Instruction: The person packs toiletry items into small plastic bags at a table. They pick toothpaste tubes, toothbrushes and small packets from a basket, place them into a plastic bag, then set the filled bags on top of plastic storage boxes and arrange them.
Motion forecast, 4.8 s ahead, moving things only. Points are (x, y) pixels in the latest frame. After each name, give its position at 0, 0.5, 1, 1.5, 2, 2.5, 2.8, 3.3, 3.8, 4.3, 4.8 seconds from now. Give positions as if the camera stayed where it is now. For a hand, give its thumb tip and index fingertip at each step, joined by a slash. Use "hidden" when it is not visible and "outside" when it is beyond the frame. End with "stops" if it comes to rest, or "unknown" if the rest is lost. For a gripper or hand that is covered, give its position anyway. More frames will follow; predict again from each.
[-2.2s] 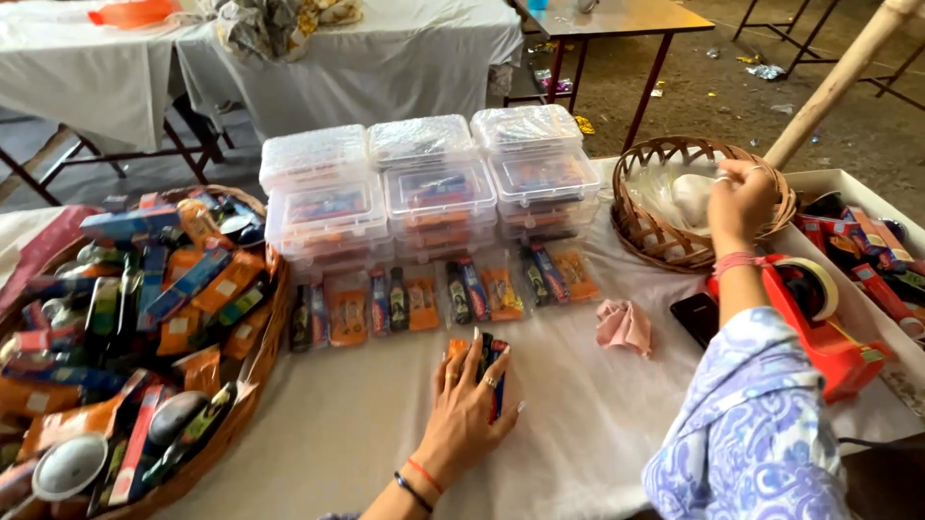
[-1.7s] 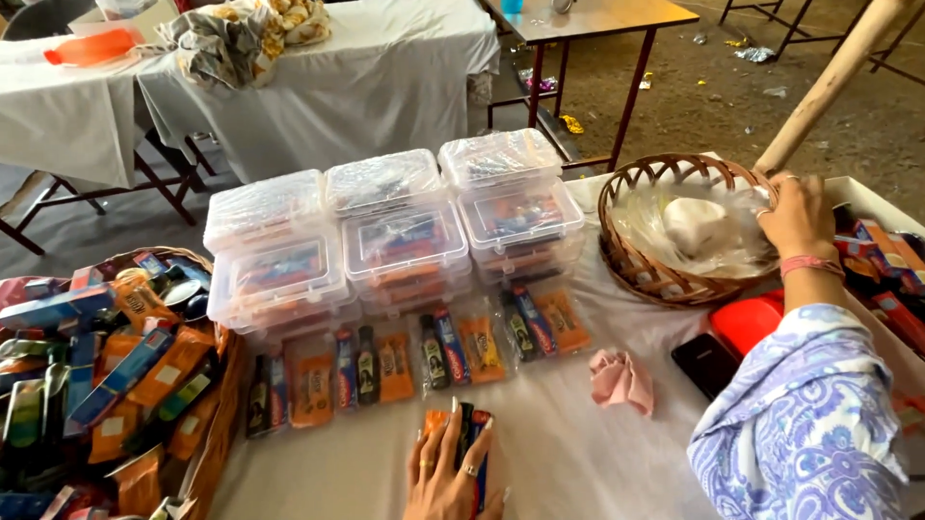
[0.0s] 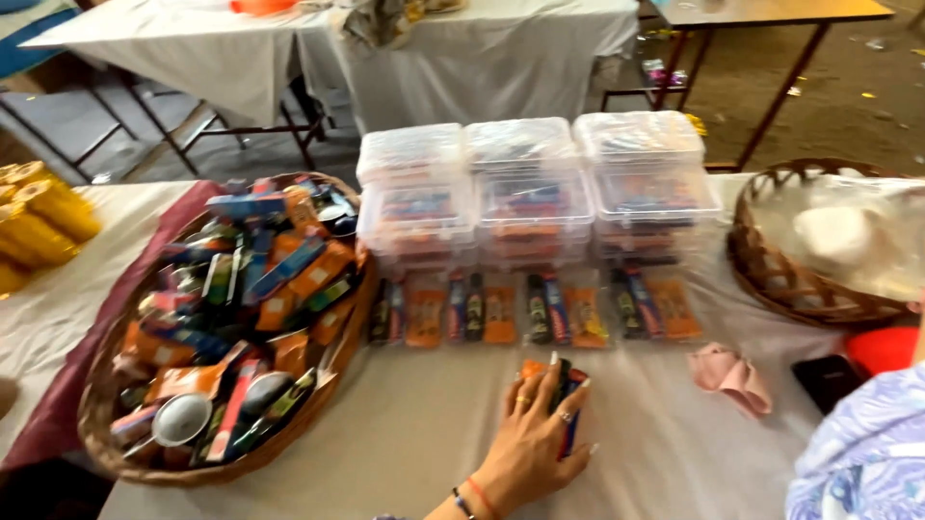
clear plastic bag: hidden (821, 179) (588, 419) (545, 350) (523, 311) (509, 305) (516, 303) (523, 301) (521, 347) (498, 328) (522, 351)
left hand: (592, 452)/(584, 383) (598, 441)/(563, 361) (537, 393)/(535, 377) (495, 354)/(499, 343) (479, 343)/(493, 349) (481, 343)/(491, 342) (493, 351)/(495, 349) (476, 340)/(481, 341) (488, 354)/(493, 322) (464, 340)/(470, 327) (491, 352)/(506, 350)
right hand: (876, 177)/(884, 171) (839, 178)/(855, 188) (583, 352)/(569, 332) (591, 336)/(586, 324) (555, 388)/(547, 371) (596, 334)/(563, 342) (568, 357)/(566, 356) (575, 377)/(568, 364) (573, 384)/(562, 377) (570, 366)/(561, 353) (599, 347)/(595, 327)

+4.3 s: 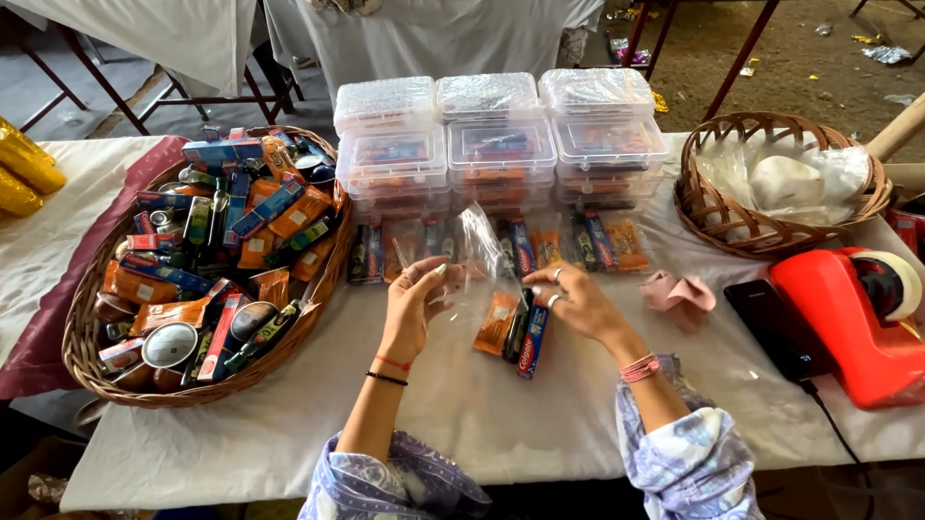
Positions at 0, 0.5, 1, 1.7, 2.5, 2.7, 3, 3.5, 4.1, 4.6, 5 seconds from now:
clear plastic bag: (470, 260) (492, 279) (517, 328) (517, 333) (525, 334) (525, 334) (545, 359) (519, 342) (503, 284) (530, 336) (527, 333)
small dark green bottle: (517, 326) (541, 291) (539, 256) (548, 257) (560, 256) (549, 277) (519, 302) (480, 347) (468, 311) (489, 337) (484, 336)
blue and red toothpaste box: (533, 339) (533, 339) (533, 339) (533, 339) (533, 339) (533, 339) (533, 339) (533, 339) (538, 342) (559, 235) (549, 261)
left hand: (439, 271)/(445, 260) (464, 280)/(477, 280) (490, 303)/(498, 311) (498, 311)/(503, 317) (504, 316)/(503, 324) (502, 315)/(505, 320) (514, 326)/(520, 329) (495, 301)/(508, 300) (472, 283)/(488, 268) (499, 317)/(520, 299) (498, 317)/(516, 298)
right hand: (534, 291)/(527, 282) (559, 273)/(556, 256) (580, 255)/(584, 235) (587, 251)/(593, 234) (598, 248)/(605, 232) (586, 253)/(589, 238) (546, 273)/(545, 255) (559, 259)/(520, 283) (551, 305)/(555, 299) (608, 235)/(611, 223) (596, 247)/(591, 236)

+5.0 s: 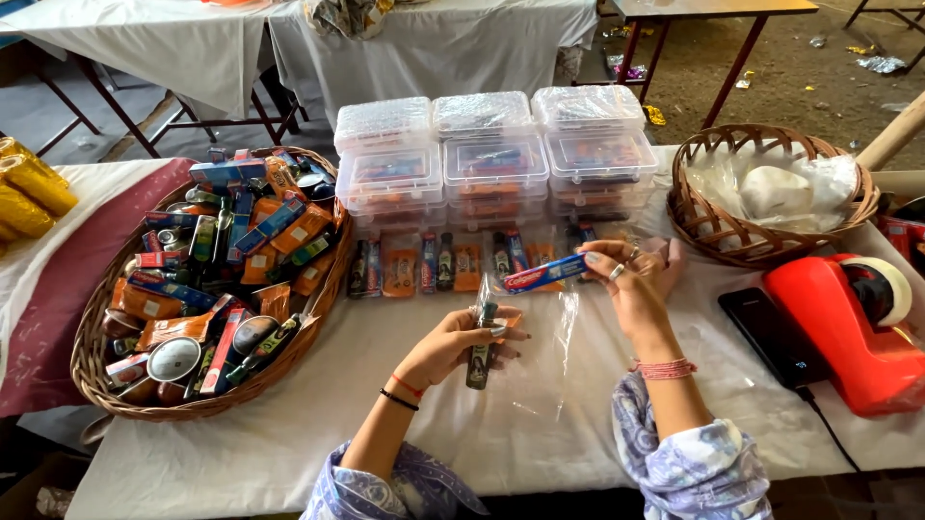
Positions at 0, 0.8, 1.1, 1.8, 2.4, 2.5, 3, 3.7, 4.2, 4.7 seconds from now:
clear plastic bag: (526, 347) (533, 354) (533, 360) (485, 308) (485, 309) (485, 312) (508, 341) (515, 350) (509, 337) (504, 311)
small dark green bottle: (480, 351) (486, 362) (486, 365) (450, 332) (446, 332) (446, 335) (466, 353) (468, 353) (471, 342) (473, 326)
blue and red toothpaste box: (546, 273) (540, 296) (546, 311) (470, 330) (463, 324) (464, 327) (486, 355) (489, 356) (492, 344) (495, 322)
small orange packet: (506, 322) (506, 322) (506, 322) (506, 322) (527, 298) (533, 276) (538, 263) (537, 281) (519, 318) (521, 323)
left hand: (496, 332)/(515, 311) (507, 344)/(525, 327) (510, 340)/(525, 335) (459, 289)/(472, 279) (459, 291)/(471, 282) (460, 296)/(473, 291) (496, 325)/(509, 316) (499, 331)/(510, 322) (500, 324)/(506, 307) (475, 297)/(477, 275)
right hand: (593, 258)/(589, 247) (581, 262)/(574, 253) (575, 272)/(569, 266) (551, 265)/(522, 274) (535, 307)/(534, 286) (545, 278)/(552, 265) (564, 265)/(580, 232) (553, 276)/(557, 242) (534, 290)/(537, 282) (540, 281)/(541, 266)

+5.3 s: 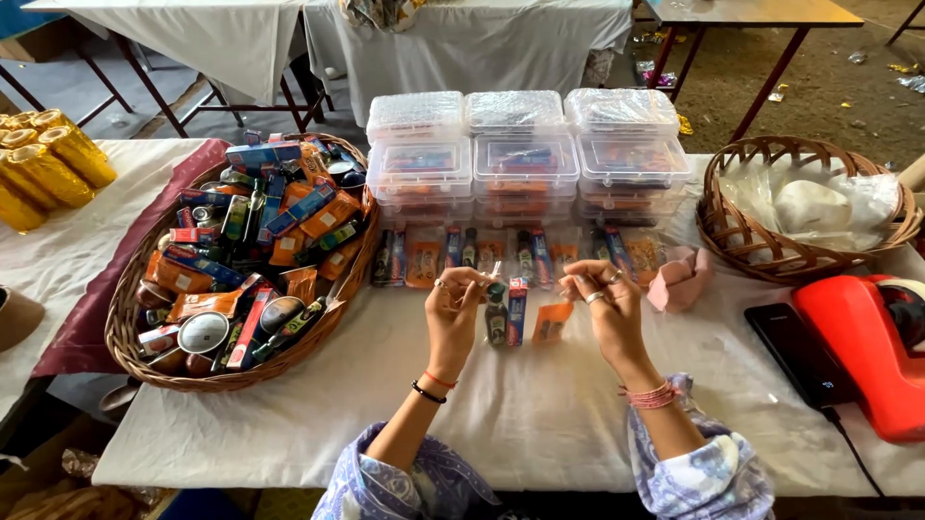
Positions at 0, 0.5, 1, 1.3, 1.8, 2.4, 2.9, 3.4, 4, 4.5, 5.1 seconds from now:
clear plastic bag: (526, 306) (522, 308) (516, 332) (519, 333) (473, 291) (445, 268) (438, 252) (436, 261) (449, 249) (441, 254) (431, 260)
small dark green bottle: (496, 315) (493, 315) (486, 335) (488, 339) (452, 303) (436, 270) (423, 243) (422, 248) hidden hidden (409, 255)
blue and red toothpaste box: (516, 312) (512, 314) (504, 332) (507, 335) (468, 299) hidden hidden (432, 258) hidden hidden (423, 257)
small orange packet: (551, 321) (545, 317) (539, 342) (539, 343) (498, 296) (451, 271) (445, 255) (451, 263) (457, 249) (453, 255) (449, 262)
left hand: (480, 281)/(481, 274) (480, 282)/(480, 269) (475, 289)/(483, 273) (505, 313)/(483, 279) (470, 274)/(447, 247) (446, 256)/(423, 231) (461, 262)/(436, 246) (454, 295)/(437, 251) (466, 253)/(437, 218) (467, 238)/(430, 214) (405, 246)/(389, 223)
right hand: (578, 277)/(570, 269) (562, 289)/(554, 274) (547, 295)/(545, 288) (545, 294)/(544, 292) (550, 293)/(551, 283) (556, 304)/(553, 289) (550, 319)/(546, 305) (549, 325)/(542, 314) stops

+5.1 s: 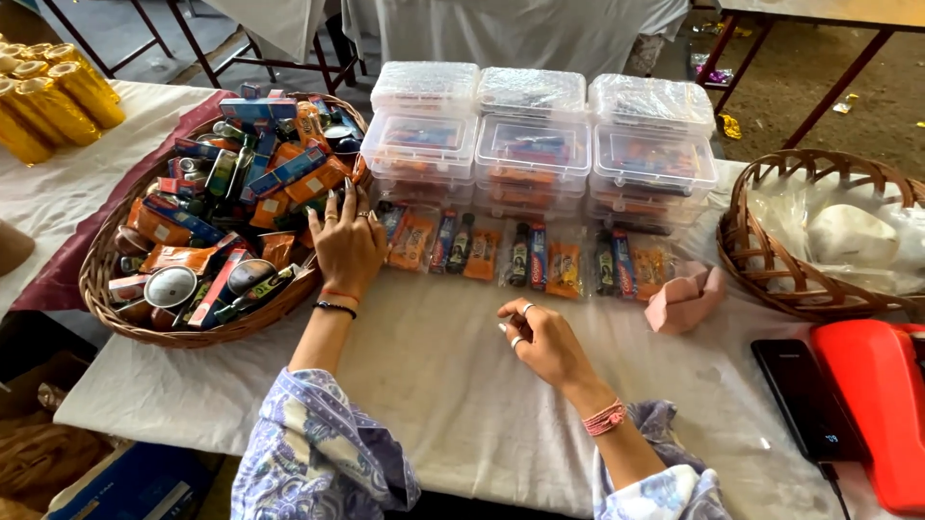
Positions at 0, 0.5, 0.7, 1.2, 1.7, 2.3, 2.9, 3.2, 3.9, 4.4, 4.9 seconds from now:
small dark green bottle: (325, 203) (325, 203) (325, 200) (326, 192) (327, 183) (401, 220) (412, 284) (402, 241) (486, 315) (510, 295) (538, 309)
blue and red toothpaste box: (285, 172) (285, 172) (285, 172) hidden hidden hidden (422, 289) (400, 295) stops
small orange packet: (315, 182) (315, 182) (316, 179) (320, 169) (324, 159) (422, 215) (415, 313) (421, 328) stops
pink cloth: (685, 298) (685, 298) (685, 298) (685, 298) (685, 298) (685, 298) (685, 298) (704, 287) (497, 286) (543, 267) (566, 289)
left hand: (372, 218)/(360, 191) (416, 234)/(401, 203) (350, 190)/(340, 174) (318, 195)/(302, 175) (341, 194)/(312, 186) (420, 225)/(387, 234) (417, 296)/(406, 296) (418, 239)/(409, 242) (482, 299)/(495, 292) (486, 298)/(496, 284) (520, 324)/(520, 309)
right hand: (507, 326)/(504, 315) (507, 331)/(503, 318) (507, 329)/(504, 319) (503, 328)/(499, 318) (504, 329)/(500, 318) (524, 323)/(522, 316) (542, 315)/(541, 311) (646, 281)/(661, 275) (511, 326)/(496, 302) (552, 297)/(546, 281) (578, 293)/(568, 288)

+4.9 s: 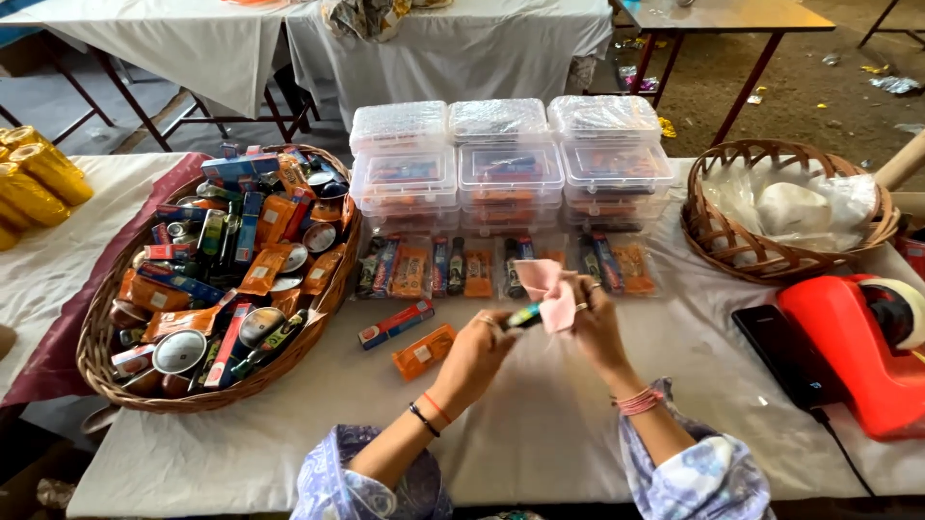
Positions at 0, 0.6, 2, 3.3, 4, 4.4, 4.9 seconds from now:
small dark green bottle: (525, 315) (512, 280) (544, 329) (475, 294) (534, 332) (499, 289) (533, 310)
pink cloth: (548, 292) (490, 304) (569, 304) (492, 319) (534, 298) (520, 320) (529, 316)
left hand: (515, 330)/(512, 316) (473, 320)/(500, 334) (534, 356)/(528, 383) (466, 306)/(486, 308) (524, 353)/(510, 354) (505, 327)/(481, 329) (520, 336)/(517, 349)
right hand: (563, 292)/(552, 289) (493, 350)/(477, 318) (549, 311)/(535, 307) (502, 346)/(508, 336) (547, 299)/(525, 298) (525, 334)/(506, 304) (557, 300)/(519, 295)

